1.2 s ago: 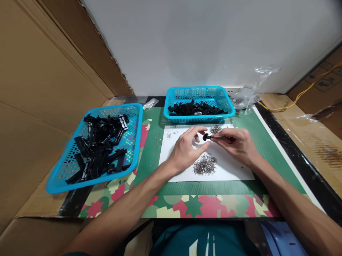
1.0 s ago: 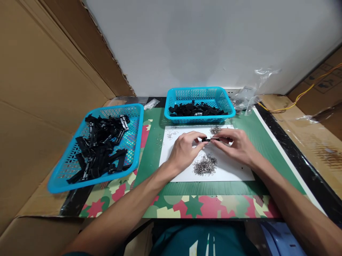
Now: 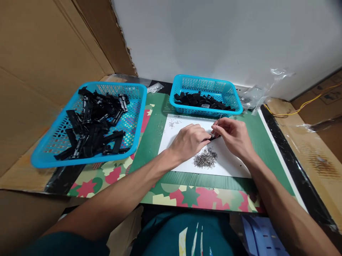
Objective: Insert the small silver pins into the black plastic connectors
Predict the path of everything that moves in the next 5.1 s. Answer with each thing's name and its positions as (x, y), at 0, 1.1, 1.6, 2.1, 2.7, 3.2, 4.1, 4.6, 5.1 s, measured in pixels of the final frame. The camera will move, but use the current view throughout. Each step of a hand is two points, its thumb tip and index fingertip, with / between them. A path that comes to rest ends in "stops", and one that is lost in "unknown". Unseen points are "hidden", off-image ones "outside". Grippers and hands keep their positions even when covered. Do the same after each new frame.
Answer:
black plastic connector: (212, 138) (207, 123) (204, 122) (201, 121) (207, 116) (213, 129) (213, 118) (216, 121) (217, 122)
left hand: (210, 141)/(210, 140) (206, 127)/(204, 123) (206, 125)/(208, 122) (207, 124)/(207, 122) (210, 127)/(209, 128) (219, 130)/(211, 135) (214, 128)/(208, 115) (218, 133)/(213, 121) (218, 133)/(212, 123)
right hand: (212, 126)/(214, 131) (214, 139)/(213, 141) (212, 143)/(210, 140) (211, 140)/(209, 139) (214, 137)/(214, 139) (216, 134)/(216, 135) (221, 130)/(218, 131) (221, 133)/(215, 136) (220, 132)/(215, 135)

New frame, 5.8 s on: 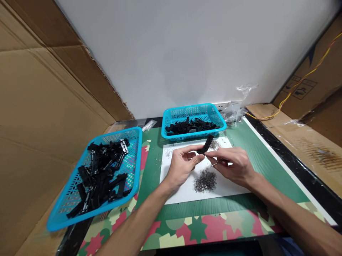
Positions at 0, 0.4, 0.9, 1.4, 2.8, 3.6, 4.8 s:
black plastic connector: (207, 145) (208, 146) (208, 146) (208, 153) (206, 157) (206, 158) (197, 143)
left hand: (207, 156)/(204, 146) (208, 158)/(206, 148) (206, 154)/(206, 148) (207, 156)/(204, 145) (203, 158)/(205, 161) (204, 159)/(205, 163) (196, 147)/(192, 146)
right hand: (212, 156)/(206, 159) (212, 158)/(213, 165) (211, 154)/(207, 153) (212, 154)/(209, 157) (205, 148)/(208, 150) (204, 147)/(208, 148) (213, 148)/(210, 150)

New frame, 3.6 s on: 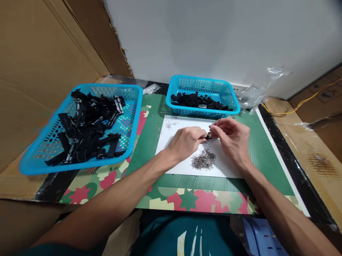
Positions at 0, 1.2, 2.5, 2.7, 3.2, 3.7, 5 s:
black plastic connector: (207, 137) (203, 119) (201, 122) (199, 121) (200, 121) (204, 116) (204, 119)
left hand: (204, 138)/(204, 142) (201, 122)/(196, 121) (203, 123)/(199, 120) (202, 124)/(201, 121) (204, 127)/(203, 124) (204, 124)/(205, 124) (203, 129)/(206, 131)
right hand: (211, 125)/(214, 128) (220, 128)/(214, 130) (208, 145)/(206, 149) (210, 143)/(209, 147) (213, 141)/(211, 145) (224, 131)/(224, 132) (225, 134)/(224, 138)

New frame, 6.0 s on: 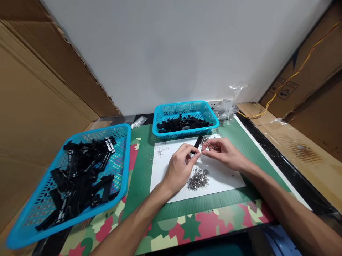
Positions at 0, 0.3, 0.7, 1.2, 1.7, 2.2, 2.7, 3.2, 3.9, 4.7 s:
black plastic connector: (197, 145) (197, 145) (203, 160) (201, 159) (204, 157) (201, 157) (203, 158) (203, 158) (203, 157) hidden
left hand: (199, 154)/(200, 156) (199, 153)/(201, 155) (206, 165)/(209, 158) (206, 164)/(207, 159) (204, 161)/(208, 159) (203, 162)/(206, 158) (203, 164)/(205, 158) (201, 164)/(206, 159) (204, 161)/(206, 157) (215, 116)/(210, 120)
right hand: (201, 152)/(203, 154) (204, 152)/(204, 155) (213, 153)/(215, 155) (211, 157)/(210, 159) (212, 157)/(211, 159) (212, 144)/(213, 151) (206, 143)/(208, 148) (206, 145)/(209, 149) (205, 140)/(210, 150) (235, 117)/(232, 132)

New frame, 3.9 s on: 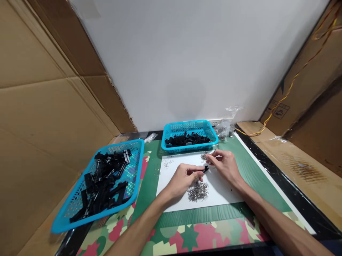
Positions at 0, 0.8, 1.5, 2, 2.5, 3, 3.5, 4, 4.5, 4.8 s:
black plastic connector: hidden hidden hidden hidden (116, 183) (95, 166) (188, 168) (193, 167) (190, 171) (190, 171)
left hand: (204, 172)/(207, 170) (216, 133)/(212, 136) (185, 127)/(187, 129) (125, 169)/(120, 174) (130, 183)/(126, 183) (102, 154)/(100, 153) (192, 152)/(193, 156) (206, 166)/(203, 168) (201, 167)/(201, 171) (200, 167)/(201, 170)
right hand: (205, 154)/(210, 163) (231, 135)/(229, 147) (217, 155)/(220, 158) (216, 167)/(219, 168) (215, 166)/(218, 168) (216, 168)/(218, 171) (208, 157)/(208, 159) (202, 163)/(203, 165) stops

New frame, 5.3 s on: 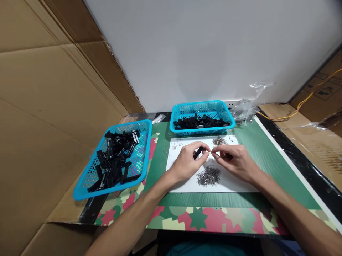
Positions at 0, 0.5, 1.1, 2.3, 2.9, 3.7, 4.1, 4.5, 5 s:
black plastic connector: (198, 153) (190, 140) (188, 138) (199, 139) (204, 146) (203, 147) (207, 153) stops
left hand: (209, 152)/(211, 154) (201, 144)/(197, 126) (191, 133)/(187, 127) (204, 145)/(198, 129) (208, 149)/(209, 154) (206, 151)/(210, 149) (213, 160)/(213, 156) (213, 160)/(213, 160) (213, 159)/(212, 159)
right hand: (216, 156)/(212, 157) (213, 156)/(212, 157) (201, 164)/(199, 165) (208, 159)/(211, 162) (207, 149)/(211, 151) (216, 146)/(219, 149) (218, 150)/(219, 153) (216, 149)/(218, 153) (217, 150)/(216, 153)

